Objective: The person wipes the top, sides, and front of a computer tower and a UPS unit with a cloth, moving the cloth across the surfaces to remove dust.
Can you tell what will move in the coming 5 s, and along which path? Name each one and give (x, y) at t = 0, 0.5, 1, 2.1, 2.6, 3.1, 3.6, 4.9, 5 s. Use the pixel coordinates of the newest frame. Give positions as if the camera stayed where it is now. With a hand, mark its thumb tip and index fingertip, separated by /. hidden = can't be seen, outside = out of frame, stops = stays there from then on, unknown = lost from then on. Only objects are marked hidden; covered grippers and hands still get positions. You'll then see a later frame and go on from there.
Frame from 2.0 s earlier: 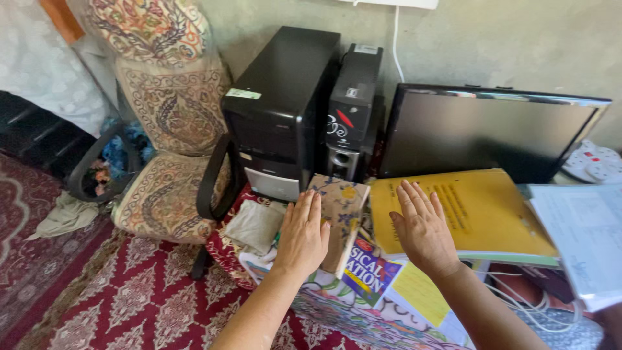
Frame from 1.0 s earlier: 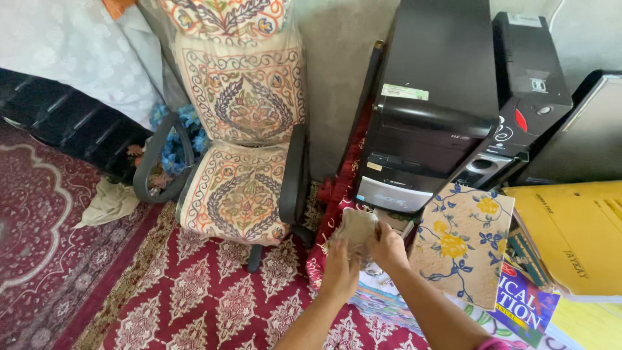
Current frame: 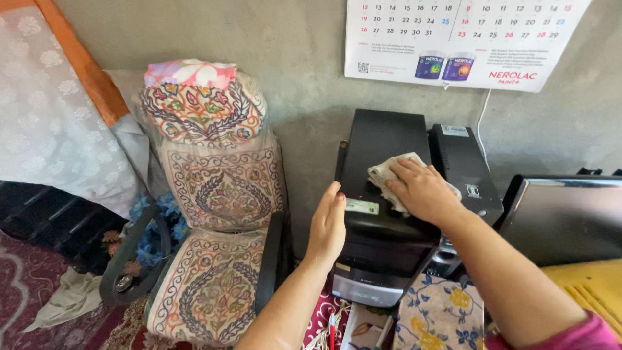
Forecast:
off-white dusting cloth: (400, 180) (412, 144) (395, 127) (355, 142) (356, 140) (362, 148) (370, 166) (348, 204) (324, 202)
left hand: (339, 195)/(337, 183) (342, 163)/(342, 164) (352, 173)/(341, 156) (349, 170)/(347, 154) (338, 179)/(341, 173) (335, 192)/(336, 182) (339, 196)/(337, 184) (312, 214)/(334, 207) (309, 214)/(335, 217)
right hand: (389, 182)/(393, 161) (408, 167)/(399, 144) (399, 156)/(391, 135) (356, 174)/(348, 149) (353, 164)/(352, 139) (364, 169)/(366, 145) (388, 185)/(386, 159) (349, 233)/(353, 203) (325, 230)/(326, 199)

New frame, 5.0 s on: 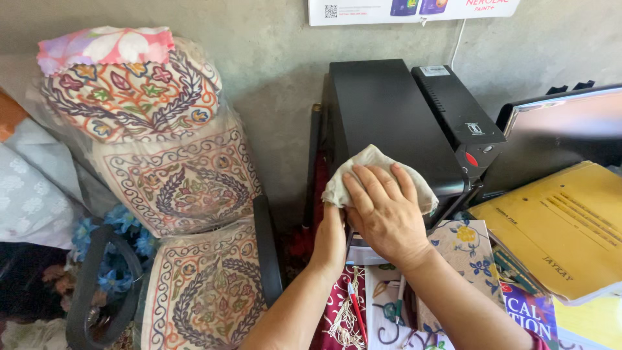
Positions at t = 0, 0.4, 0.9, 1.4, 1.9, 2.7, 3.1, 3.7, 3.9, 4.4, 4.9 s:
off-white dusting cloth: (374, 180) (438, 172) (421, 129) (401, 105) (397, 110) (377, 70) (397, 123) (386, 75) (414, 126) (387, 76) (414, 119)
left hand: (329, 193)/(350, 188) (329, 191)/(344, 178) (344, 166)/(341, 149) (370, 146)/(341, 127) (373, 138)/(341, 118) (369, 142)/(341, 125) (368, 139)/(338, 123) (365, 141)/(340, 125) (368, 140)/(345, 124) (369, 142)/(350, 126) (370, 144)/(351, 128)
right hand: (357, 208)/(355, 173) (410, 187)/(417, 159) (413, 128)/(411, 115) (397, 111)/(390, 88) (398, 130)/(375, 103) (368, 73)/(362, 54) (397, 152)/(374, 121) (385, 81)/(383, 69) (425, 144)/(413, 113) (381, 78)/(382, 60) (434, 129)/(401, 116)

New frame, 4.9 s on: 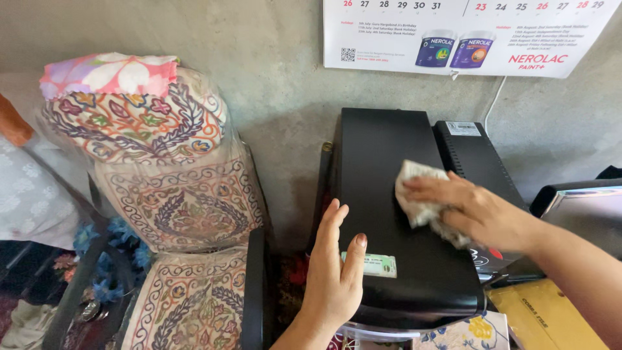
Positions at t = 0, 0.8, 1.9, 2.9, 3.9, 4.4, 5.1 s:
off-white dusting cloth: (425, 199) (407, 171) (356, 186) (404, 193) (344, 157) (355, 199) (374, 192)
left hand: (359, 237)/(343, 208) (357, 231)/(339, 202) (354, 228)/(316, 198) (351, 230)/(327, 203) (349, 232)/(312, 198) (346, 232)/(311, 199) (350, 233)/(321, 201)
right hand: (448, 217)/(410, 193) (424, 193)/(403, 171) (353, 217)/(333, 191) (411, 227)/(382, 203) (339, 173)/(323, 157) (353, 237)/(326, 205) (377, 224)/(354, 194)

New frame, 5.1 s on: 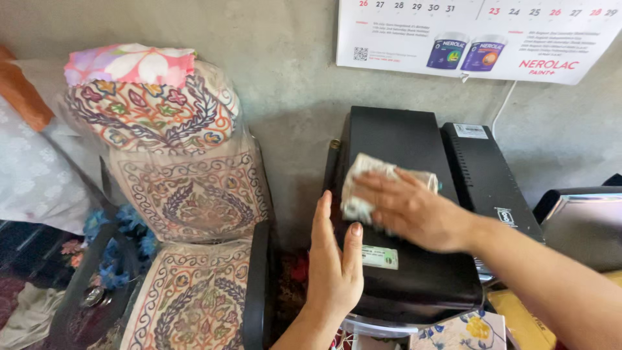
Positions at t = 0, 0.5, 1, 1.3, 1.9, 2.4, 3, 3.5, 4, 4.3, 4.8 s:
off-white dusting cloth: (379, 189) (420, 149) (423, 167) (387, 140) (409, 119) (376, 194) (374, 232) (391, 240) (437, 228) (425, 131) (442, 232)
left hand: (355, 228)/(327, 196) (355, 227)/(328, 198) (359, 227)/(337, 200) (358, 225)/(340, 200) (358, 224)/(338, 198) (355, 229)/(324, 195) (341, 233)/(323, 199) (341, 232)/(324, 199) (360, 236)/(359, 212) (364, 237)/(366, 218) (361, 233)/(365, 216)
right hand: (381, 220)/(358, 190) (403, 166)/(395, 141) (428, 194)/(407, 167) (375, 161)/(363, 136) (402, 129)/(394, 109) (378, 230)/(349, 202) (374, 276)/(345, 260) (399, 272)/(371, 264) (456, 257)/(423, 242) (429, 144)/(418, 127) (460, 269)/(432, 235)

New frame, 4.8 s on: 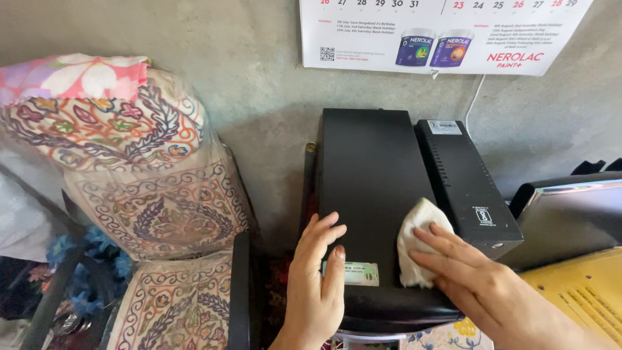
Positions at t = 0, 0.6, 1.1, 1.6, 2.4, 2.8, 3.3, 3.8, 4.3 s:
off-white dusting cloth: (423, 241) (374, 112) (355, 202) (382, 186) (358, 306) (454, 311) (454, 325) (371, 337) (352, 338)
left hand: (339, 248)/(342, 230) (334, 244)/(324, 212) (335, 244)/(301, 207) (329, 249)/(305, 212) (275, 309)/(316, 275) (279, 336)/(312, 283) (267, 346)/(305, 292) (279, 342)/(312, 304) outside/(313, 311)
right hand: (443, 279)/(413, 245) (360, 115)/(355, 99) (355, 242)/(325, 214) (369, 213)/(350, 184) (316, 343)/(302, 314) (420, 336)/(424, 313) (426, 342)/(431, 328) outside/(342, 333) outside/(343, 333)

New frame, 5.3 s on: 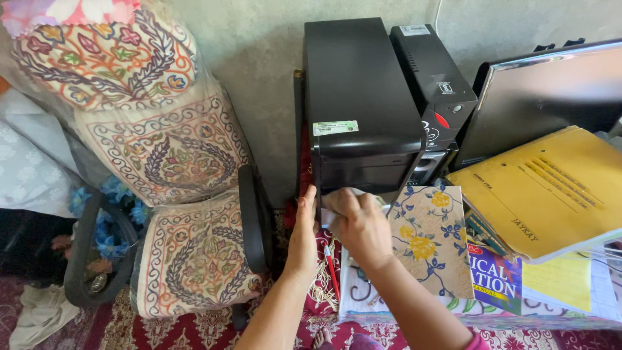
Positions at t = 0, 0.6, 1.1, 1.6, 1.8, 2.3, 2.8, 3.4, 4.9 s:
off-white dusting cloth: (345, 204) (409, 170) (335, 230) (337, 191) (356, 206) (334, 206) (330, 189) (372, 173) (292, 83)
left hand: (299, 202)/(312, 186) (302, 204)/(313, 187) (300, 203)/(313, 188) (289, 211)/(312, 199) (289, 216)/(308, 209) (277, 212)/(300, 202) (275, 205)/(296, 196) (257, 190)/(280, 176) (300, 91)/(301, 75)
right hand: (347, 217)/(350, 190) (406, 182)/(415, 170) (333, 230)/(342, 223) (321, 207)/(329, 192) (343, 218)/(344, 206) (324, 218)/(332, 204) (319, 203)/(319, 191) (360, 177)/(366, 168) (326, 107)/(328, 110)

